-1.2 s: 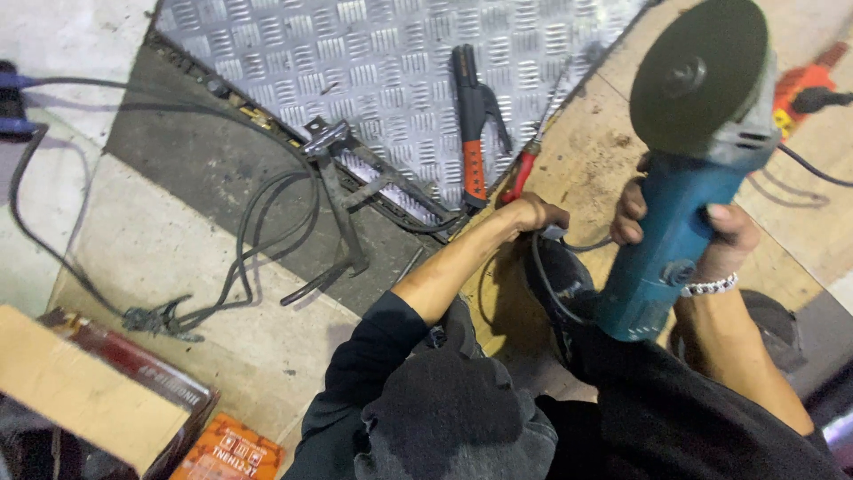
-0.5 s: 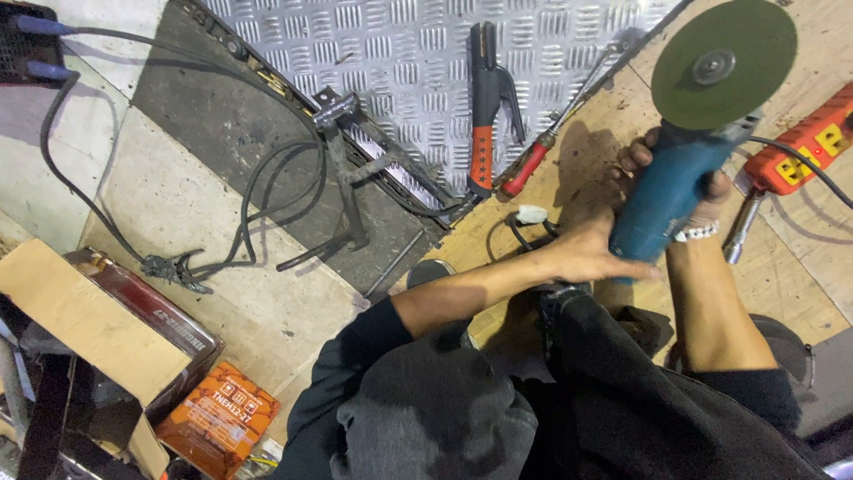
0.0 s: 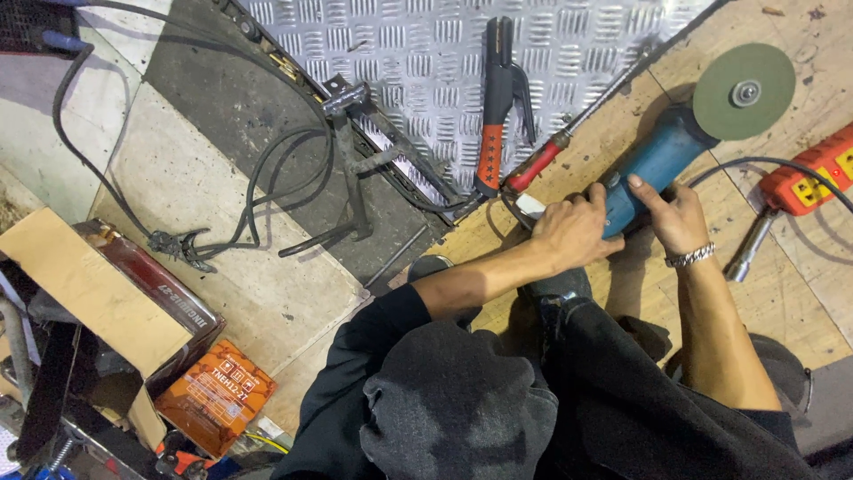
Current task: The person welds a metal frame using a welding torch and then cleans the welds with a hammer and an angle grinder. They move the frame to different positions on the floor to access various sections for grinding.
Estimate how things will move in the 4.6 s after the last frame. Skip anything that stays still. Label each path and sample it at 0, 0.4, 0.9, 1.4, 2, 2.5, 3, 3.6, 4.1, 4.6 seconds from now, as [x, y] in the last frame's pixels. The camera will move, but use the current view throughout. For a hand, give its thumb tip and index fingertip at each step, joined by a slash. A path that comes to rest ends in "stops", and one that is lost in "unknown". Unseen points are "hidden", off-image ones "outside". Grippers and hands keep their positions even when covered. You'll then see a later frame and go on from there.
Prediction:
metal rod tool with dark handle: [395, 257] [395, 257] [397, 254] [413, 259] [425, 200] [341, 207] [362, 213] [392, 21] [408, 32] [408, 32]
red-handled screwdriver: [560, 140] [560, 140] [560, 140] [556, 143] [450, 213] [362, 228] [375, 241] [402, 49] [408, 65] [408, 65]
metal stand frame: [369, 163] [369, 163] [369, 163] [369, 163] [369, 163] [372, 171] [435, 41] outside outside outside
orange and black electrode holder: [498, 107] [498, 107] [498, 107] [498, 107] [498, 107] [498, 107] [498, 107] [498, 107] [453, 138] outside
ground clamp with black cable: [180, 247] [180, 247] [180, 247] [180, 247] [180, 247] [180, 247] [180, 247] [180, 247] [154, 241] outside
left hand: [624, 242]/[596, 193] [472, 242]/[484, 239] [393, 284]/[380, 268] [408, 299]/[412, 273] [457, 225]/[450, 205] [368, 251]/[343, 215] [375, 276]/[361, 231] [415, 98]/[372, 44] [246, 229]/[233, 245] outside
right hand: [632, 179]/[642, 196] [620, 191]/[654, 222] [512, 197]/[522, 179] [520, 184]/[528, 159] [461, 253]/[454, 209] [400, 178]/[418, 161] [454, 78]/[472, 75] [522, 67]/[560, 31] [461, 170]/[459, 171] outside

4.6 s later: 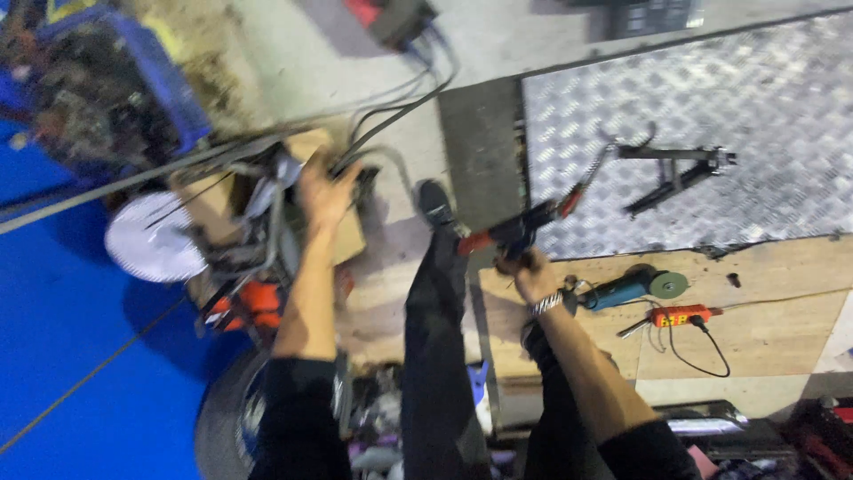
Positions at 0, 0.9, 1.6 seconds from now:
orange and black electrode holder: [513, 229] outside hidden
red and black welding machine: [389, 19] [380, 3] [395, 11]
left hand: [359, 163]/[336, 156] outside outside
right hand: [494, 264]/[499, 258] outside outside

